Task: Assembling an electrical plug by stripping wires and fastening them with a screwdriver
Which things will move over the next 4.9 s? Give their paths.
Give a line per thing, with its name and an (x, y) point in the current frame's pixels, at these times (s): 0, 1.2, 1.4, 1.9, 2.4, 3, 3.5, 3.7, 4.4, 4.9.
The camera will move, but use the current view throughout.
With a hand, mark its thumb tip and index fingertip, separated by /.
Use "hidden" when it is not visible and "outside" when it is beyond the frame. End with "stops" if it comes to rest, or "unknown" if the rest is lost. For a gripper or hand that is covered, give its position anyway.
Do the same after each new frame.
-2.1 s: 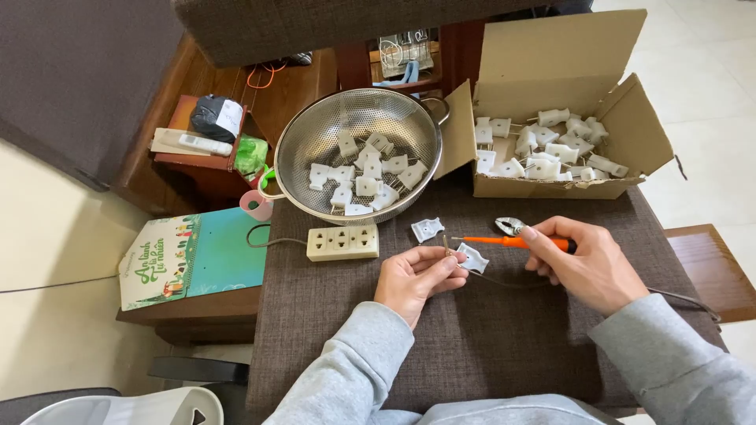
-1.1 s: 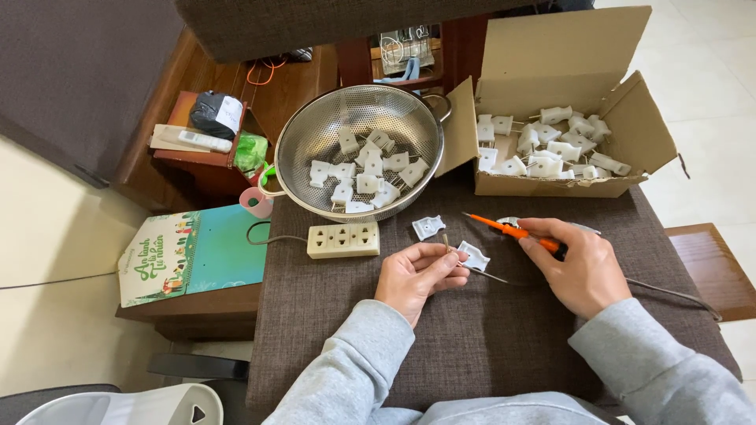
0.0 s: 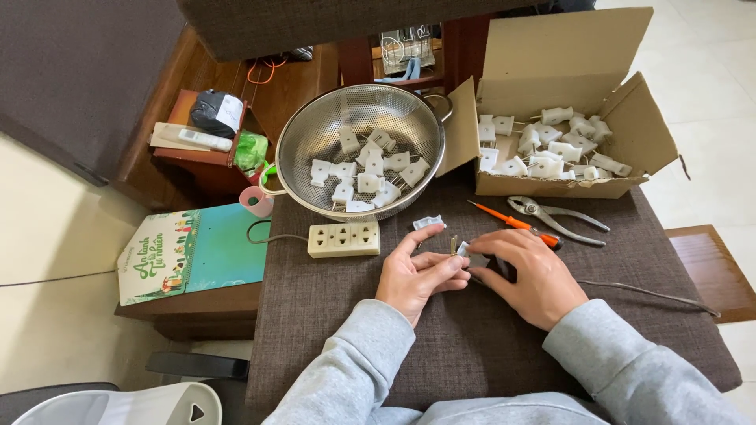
white plug shell half: (472, 254) (463, 255) (463, 254) (463, 256) (469, 270) (477, 299) (470, 295) (442, 273) (428, 248) (422, 246)
brown cable with stripped ends: (602, 283) (593, 276) (595, 276) (595, 273) (597, 265) stops
left hand: (461, 261)/(444, 230) (456, 255)/(448, 232) (458, 254)/(450, 231) (460, 256)/(451, 233) (452, 274)/(459, 261) (461, 306)/(464, 296) (465, 306)/(461, 298) (442, 283)/(441, 263) (427, 258)/(423, 246) (452, 280)/(445, 272)
right hand: (477, 270)/(471, 250) (471, 276)/(468, 255) (471, 276)/(469, 257) (475, 271)/(471, 261) (488, 260)/(485, 251) stops

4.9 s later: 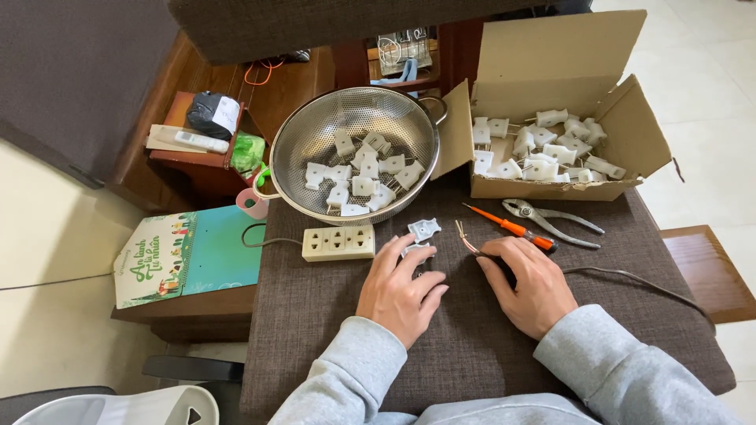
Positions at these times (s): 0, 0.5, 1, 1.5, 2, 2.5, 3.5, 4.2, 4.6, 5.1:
left hand: (445, 284)/(438, 276) (444, 285)/(443, 270) (423, 296)/(445, 289) (464, 327)/(471, 291) (406, 298)/(422, 283) (408, 286)/(421, 282) (416, 282)/(422, 282) (464, 320)/(459, 279) (428, 303)/(433, 291) (469, 308)/(466, 270)

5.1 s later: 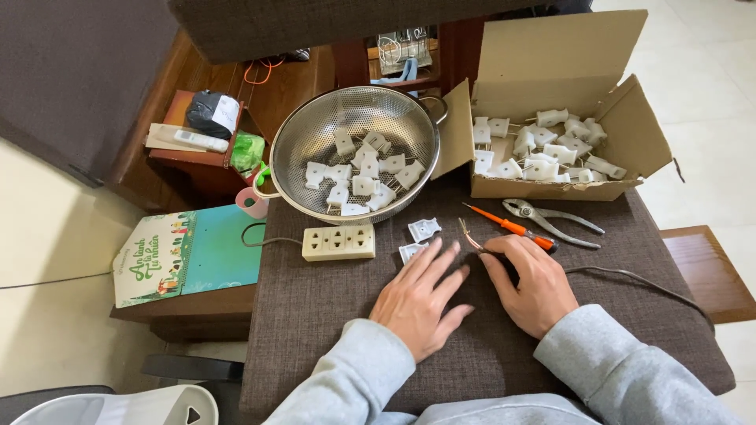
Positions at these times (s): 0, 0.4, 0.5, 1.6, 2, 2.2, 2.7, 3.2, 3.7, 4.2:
left hand: (470, 307)/(467, 269) (476, 291)/(462, 247) (473, 290)/(462, 249) (467, 289)/(465, 258) stops

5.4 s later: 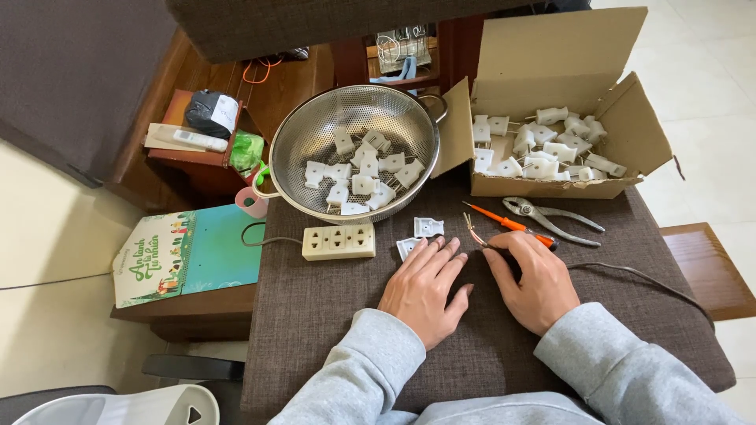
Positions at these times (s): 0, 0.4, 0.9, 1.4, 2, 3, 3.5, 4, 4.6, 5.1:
white plug shell half: (406, 248) (406, 248) (417, 257) (414, 252) (414, 252) (422, 255) (461, 261) (464, 257) (465, 257) (467, 251)
left hand: (466, 286)/(465, 256) (485, 305)/(482, 254) (482, 306)/(481, 265) (480, 307)/(482, 276) (463, 308)/(470, 294) (415, 273)/(421, 254) (453, 274)/(455, 270) (452, 276)/(463, 264) (458, 271)/(464, 262) (461, 279)/(467, 259)
right hand: (489, 254)/(492, 247) (491, 254)/(492, 247) (490, 253)/(491, 248) (491, 254)/(491, 248) (502, 243)/(501, 241) stops

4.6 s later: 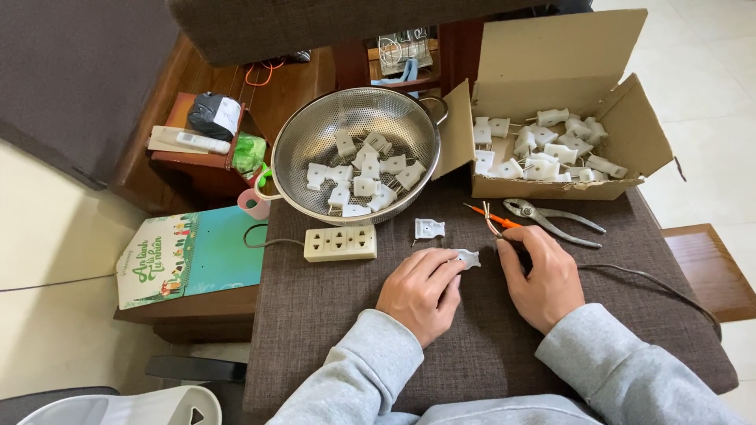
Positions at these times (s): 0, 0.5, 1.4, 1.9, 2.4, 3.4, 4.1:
brown cable with stripped ends: (599, 266) (599, 265) (604, 283) (601, 284) (598, 276) (595, 274) (591, 273)
left hand: (459, 273)/(465, 264) (462, 280)/(469, 261) (469, 253)/(468, 242) (459, 258)/(457, 241) (463, 265)/(462, 246) (453, 270)/(455, 255) (450, 268)/(451, 263)
right hand: (501, 243)/(503, 238) (500, 242)/(503, 239) (489, 256)/(482, 269) (486, 261)/(480, 273) (476, 268)/(469, 261) (472, 279)/(468, 254) (471, 281)/(470, 258)

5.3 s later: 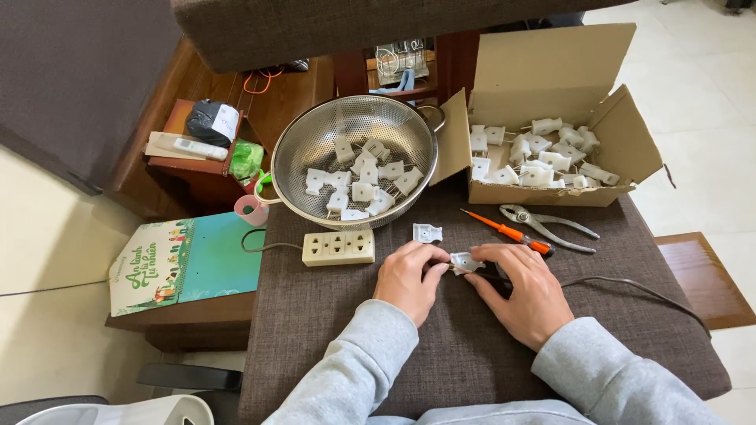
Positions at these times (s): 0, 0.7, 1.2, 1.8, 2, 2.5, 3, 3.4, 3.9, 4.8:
left hand: (443, 265)/(447, 262) (445, 266)/(453, 264) (450, 261)/(448, 261) (447, 263)/(450, 243) (445, 263)/(450, 242) (443, 256)/(447, 244) (449, 274)/(450, 266) stops
right hand: (471, 277)/(475, 259) (472, 274)/(476, 256) (474, 272)/(472, 260) (476, 273)/(465, 259) (478, 273)/(464, 259) (475, 273)/(459, 258) (476, 272)/(460, 257) (477, 271)/(462, 258) (477, 271)/(462, 258) (474, 274)/(467, 265)

